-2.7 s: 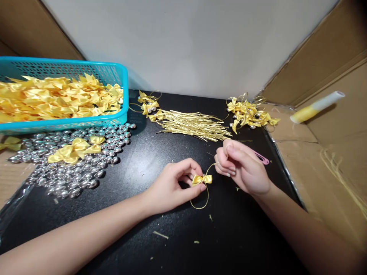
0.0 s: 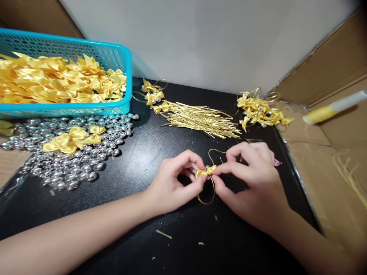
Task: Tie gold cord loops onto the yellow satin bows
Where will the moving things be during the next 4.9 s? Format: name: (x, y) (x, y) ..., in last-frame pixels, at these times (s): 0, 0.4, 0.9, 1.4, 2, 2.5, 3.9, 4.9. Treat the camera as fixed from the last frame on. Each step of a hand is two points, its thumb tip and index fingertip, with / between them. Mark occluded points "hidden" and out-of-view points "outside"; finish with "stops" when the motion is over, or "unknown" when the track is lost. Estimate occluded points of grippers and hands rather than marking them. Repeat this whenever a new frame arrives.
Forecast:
yellow satin bow with gold cord loop: (206, 172) (207, 173) (208, 174) (205, 176) (204, 170) (206, 172) (205, 170) (203, 163)
needle with yellow thread: (214, 155) (213, 152) (213, 152) (212, 155) (225, 159) (219, 157) (217, 172) (213, 168)
left hand: (207, 177)/(202, 175) (206, 180)/(205, 178) (204, 180)/(205, 180) (206, 181)/(205, 178) (204, 173)/(201, 169) (204, 177)/(202, 176) (204, 168)/(192, 163) (203, 167)/(200, 163)
right hand: (218, 171)/(217, 177) (215, 173)/(214, 178) (217, 170)/(219, 178) (212, 175)/(214, 184) (233, 159)/(227, 148) (209, 178)/(210, 175) (215, 177)/(229, 190) (211, 165)/(211, 158)

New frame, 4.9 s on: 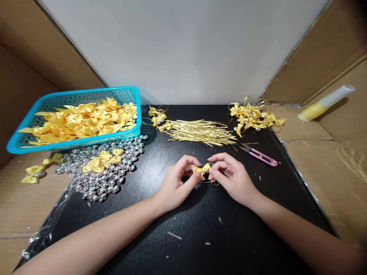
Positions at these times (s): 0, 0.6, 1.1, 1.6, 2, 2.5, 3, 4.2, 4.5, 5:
yellow satin bow with gold cord loop: (202, 170) (203, 170) (203, 171) (204, 170) (205, 172) (205, 173) (204, 170) (202, 165) (204, 168) (193, 155)
needle with yellow thread: (211, 173) (215, 168) (214, 174) (216, 178) (216, 180) (216, 172) (215, 173) (232, 153) (241, 153) (266, 171)
left hand: (202, 173)/(199, 170) (199, 171)/(195, 170) (203, 177)/(198, 171) (198, 173)/(194, 171) (202, 179)/(201, 169) (207, 180)/(204, 172) (211, 181)/(205, 168) (199, 172)/(199, 173) (200, 176)/(201, 179) (189, 160)/(192, 157)
right hand: (209, 170)/(209, 164) (213, 168)/(216, 161) (208, 174)/(207, 167) (210, 171)/(214, 171) (209, 173)/(213, 171) (207, 173)/(209, 172) (207, 175)/(210, 174) (235, 150)/(241, 144) (247, 146)/(255, 143) (277, 171)/(270, 168)

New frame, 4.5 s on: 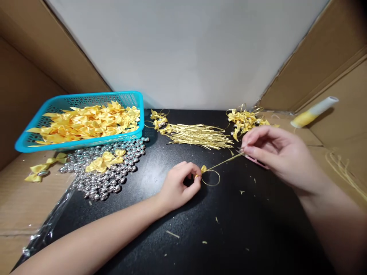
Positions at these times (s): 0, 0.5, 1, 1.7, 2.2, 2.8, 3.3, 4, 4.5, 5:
yellow satin bow with gold cord loop: (202, 170) (192, 157) (195, 96) (207, 83) (211, 80) (225, 91) (209, 91) (189, 81) (185, 81) (176, 119)
needle with yellow thread: (236, 156) (259, 173) (240, 144) (229, 106) (190, 151) (197, 155) (222, 114) (245, 87) (234, 106) (224, 141)
left hand: (198, 177)/(199, 180) (188, 162)/(191, 159) (180, 105)/(195, 82) (197, 81)/(201, 80) (196, 90)/(201, 90) (212, 100)/(215, 100) (197, 92)/(201, 95) (183, 82)/(182, 84) (180, 82)/(179, 82) (171, 119)/(172, 119)
right hand: (241, 149)/(248, 147) (268, 172)/(262, 170) (245, 146)/(240, 141) (232, 99)/(232, 98) (204, 102)/(199, 118) (215, 103)/(214, 114) (225, 104)/(224, 111) (294, 89)/(291, 101) (266, 106)/(272, 113) (229, 136)/(240, 143)

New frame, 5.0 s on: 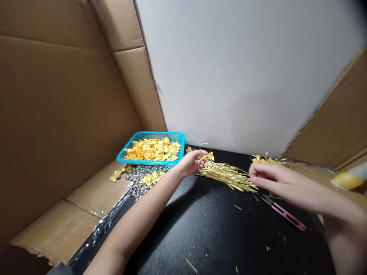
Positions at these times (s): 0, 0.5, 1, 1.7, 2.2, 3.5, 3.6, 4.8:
yellow satin bow with gold cord loop: (209, 157) (219, 159) (224, 163) (225, 166) (227, 165) (240, 195) (241, 195) (254, 213)
pink thread snips: (284, 214) (284, 214) (284, 214) (284, 214) (284, 214) (284, 214) (276, 201) (282, 207)
needle with yellow thread: (245, 181) (241, 180) (235, 179) (230, 193) (231, 193) (260, 225) (260, 225) (267, 233)
left hand: (205, 156)/(206, 156) (214, 158)/(216, 159) (217, 170)/(223, 171) (217, 170)/(213, 169) (220, 166)/(215, 167) (241, 199)/(232, 197) (242, 200)/(233, 199) (247, 221)/(250, 222)
right hand: (249, 178)/(259, 186) (227, 164)/(226, 162) (227, 169)/(227, 167) (224, 178)/(224, 180) (224, 178)/(221, 178) (272, 207)/(276, 201) (274, 206)/(277, 204) (271, 229)/(260, 213)

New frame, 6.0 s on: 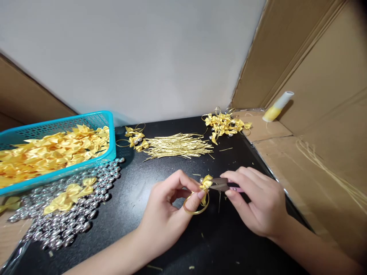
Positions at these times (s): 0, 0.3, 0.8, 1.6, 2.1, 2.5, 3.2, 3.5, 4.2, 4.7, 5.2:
pink thread snips: hidden (226, 189) (226, 189) (219, 189) (218, 189) (229, 181) (231, 158) (231, 157) (228, 199) (225, 194) (243, 185)
left hand: (204, 193)/(199, 198) (204, 196)/(201, 200) (203, 194)/(201, 198) (202, 194)/(200, 200) (202, 195)/(199, 201) (204, 193)/(198, 199) (204, 190)/(198, 191) (204, 191)/(204, 187) (206, 193)/(196, 193) (207, 192)/(196, 193) (206, 191)/(195, 190)
right hand: (228, 188)/(222, 181) (224, 192)/(219, 184) (225, 191)/(219, 185) (220, 192)/(215, 188) (220, 191)/(215, 187) (232, 182)/(224, 178) (228, 156)/(228, 156) (228, 157)/(227, 156) (230, 196)/(226, 188) (230, 192)/(225, 187) (238, 181)/(237, 171)

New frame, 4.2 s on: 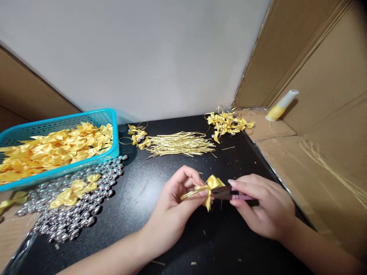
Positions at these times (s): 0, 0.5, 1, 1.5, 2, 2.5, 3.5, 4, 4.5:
yellow satin bow with gold cord loop: (211, 187) (210, 187) (209, 186) (205, 190) (207, 196) (210, 190) (194, 169) (174, 155) (186, 177)
pink thread snips: (234, 195) (231, 190) (247, 182) (234, 156) (234, 157) stops
needle with yellow thread: (221, 204) (221, 203) (221, 200) (220, 201) (220, 205) (220, 203) (230, 190) (257, 167) (250, 187)
left hand: (209, 190)/(199, 190) (210, 189)/(199, 190) (209, 189)/(198, 188) (208, 187)/(214, 186) (208, 198)/(223, 194) (207, 191)/(221, 184) (195, 169)/(199, 163) (175, 154)/(178, 149) (182, 166)/(183, 153)
right hand: (234, 194)/(230, 186) (233, 189)/(228, 184) (241, 179)/(240, 169) (230, 157)/(230, 154) (230, 157)/(229, 153) (213, 213)/(218, 200) (253, 204)/(255, 210) (292, 174)/(291, 184) (284, 182)/(288, 188)

